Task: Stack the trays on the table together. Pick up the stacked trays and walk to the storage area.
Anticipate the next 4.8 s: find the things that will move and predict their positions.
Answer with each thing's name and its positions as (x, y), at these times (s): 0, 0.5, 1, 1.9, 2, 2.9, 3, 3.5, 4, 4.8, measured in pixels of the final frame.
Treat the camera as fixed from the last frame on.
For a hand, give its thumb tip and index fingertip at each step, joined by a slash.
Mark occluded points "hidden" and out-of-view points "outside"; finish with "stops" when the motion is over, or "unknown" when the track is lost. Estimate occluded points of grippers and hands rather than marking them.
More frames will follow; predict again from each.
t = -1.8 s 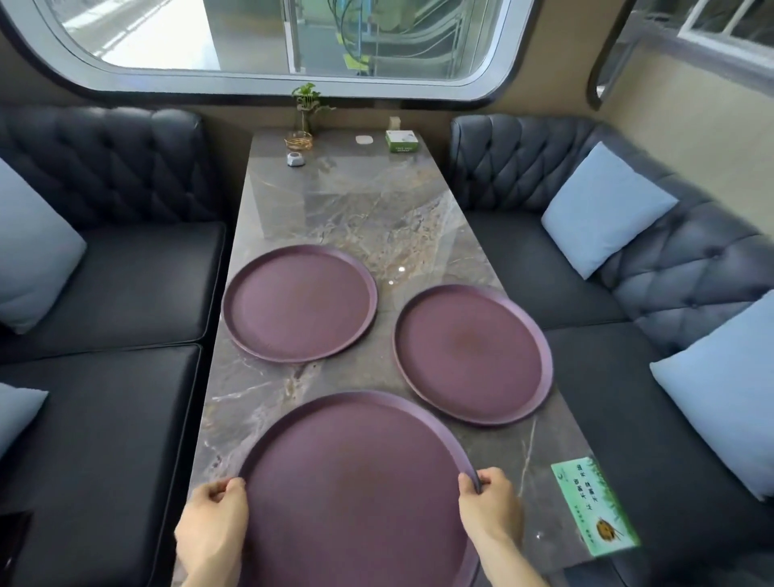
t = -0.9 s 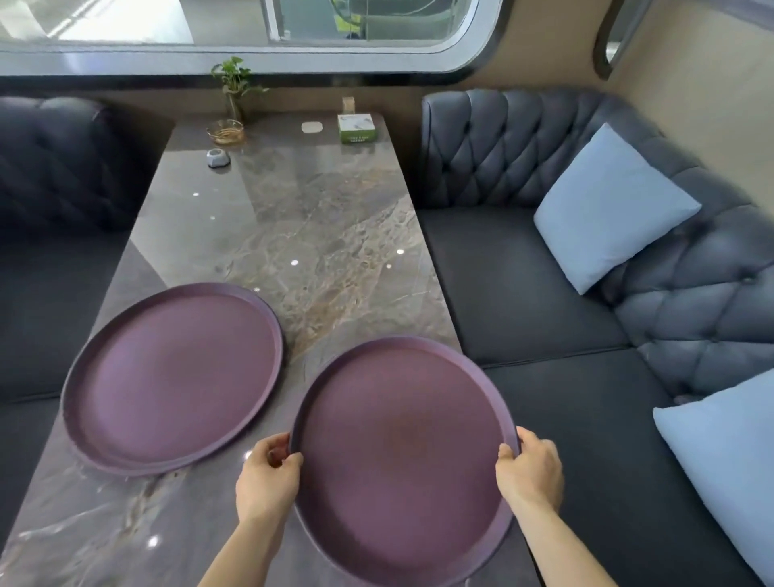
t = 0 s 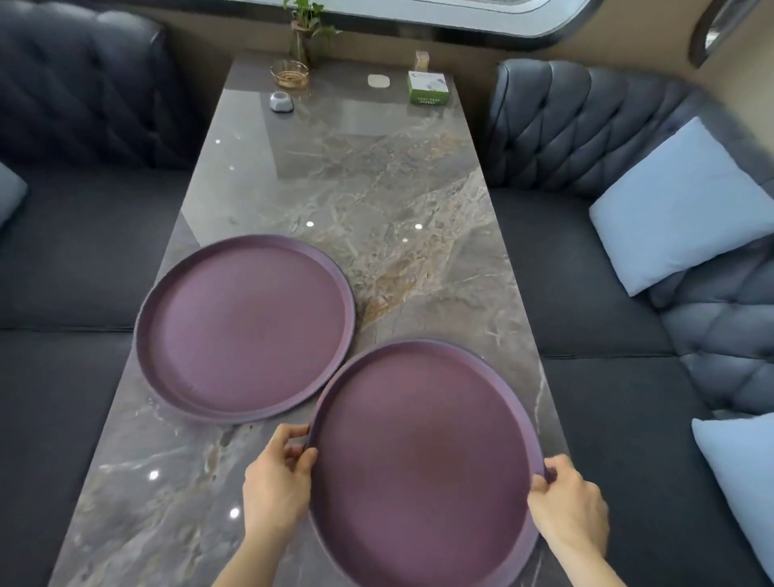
round purple tray: (426, 470) (376, 510) (375, 528) (375, 528) (375, 528) (375, 528) (375, 528) hidden hidden hidden
round purple tray: (246, 327) (246, 327) (246, 327) (300, 350) (346, 398) (372, 504) (370, 505) (370, 511) (369, 521) (371, 520)
left hand: (313, 453)/(315, 435) (252, 514)/(242, 502) (241, 467)/(222, 464) (173, 408)/(160, 377) (217, 445)/(206, 411) (248, 544)/(235, 497) (245, 550)/(230, 491) (235, 542)/(237, 499) (232, 546)/(237, 505) (237, 541)/(240, 498)
right hand: (541, 482)/(543, 473) (486, 518)/(494, 518) (478, 471)/(489, 459) (404, 370)/(408, 370) (447, 421)/(462, 410) (484, 529)/(492, 515) (483, 533)/(492, 534) (489, 536)/(498, 527) (491, 540)/(501, 531) (478, 532)/(491, 509)

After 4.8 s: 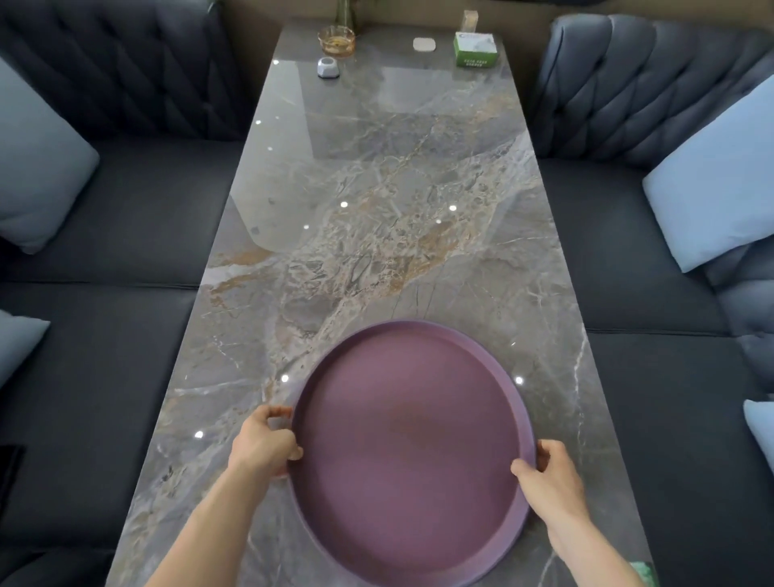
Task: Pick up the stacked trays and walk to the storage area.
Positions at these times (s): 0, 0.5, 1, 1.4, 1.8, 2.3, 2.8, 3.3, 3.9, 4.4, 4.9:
round purple tray: (411, 454) (417, 410) outside hidden hidden hidden hidden hidden hidden hidden hidden
left hand: (294, 456)/(295, 422) (303, 344)/(276, 355) (753, 316)/(662, 259) unknown
right hand: (515, 470)/(528, 451) (557, 391)/(580, 394) outside unknown

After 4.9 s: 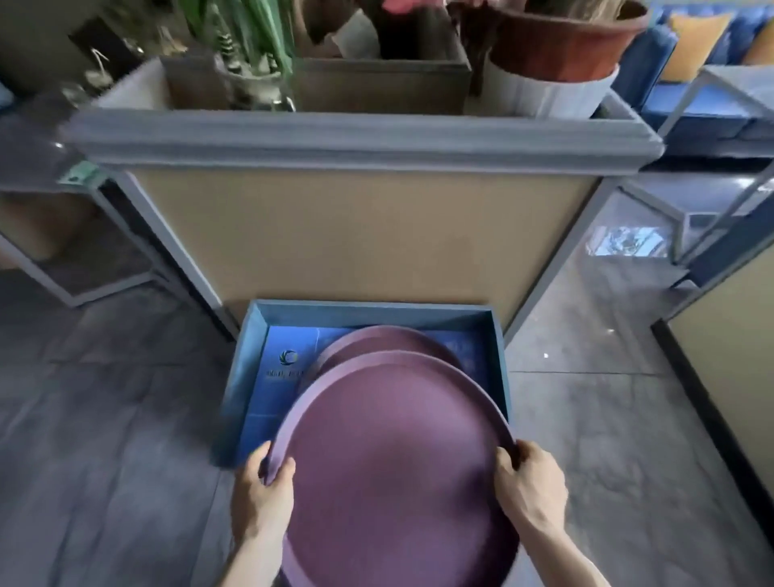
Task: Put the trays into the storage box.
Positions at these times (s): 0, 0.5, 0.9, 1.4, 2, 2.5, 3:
round purple tray: (394, 477) (386, 418) stops
left hand: (292, 461)/(272, 445) (308, 400)/(287, 390) (313, 402)/(294, 391) (312, 401)/(286, 391) (296, 403)/(291, 395) stops
right hand: (501, 455)/(504, 463) (467, 398)/(480, 391) (485, 402)/(478, 399) stops

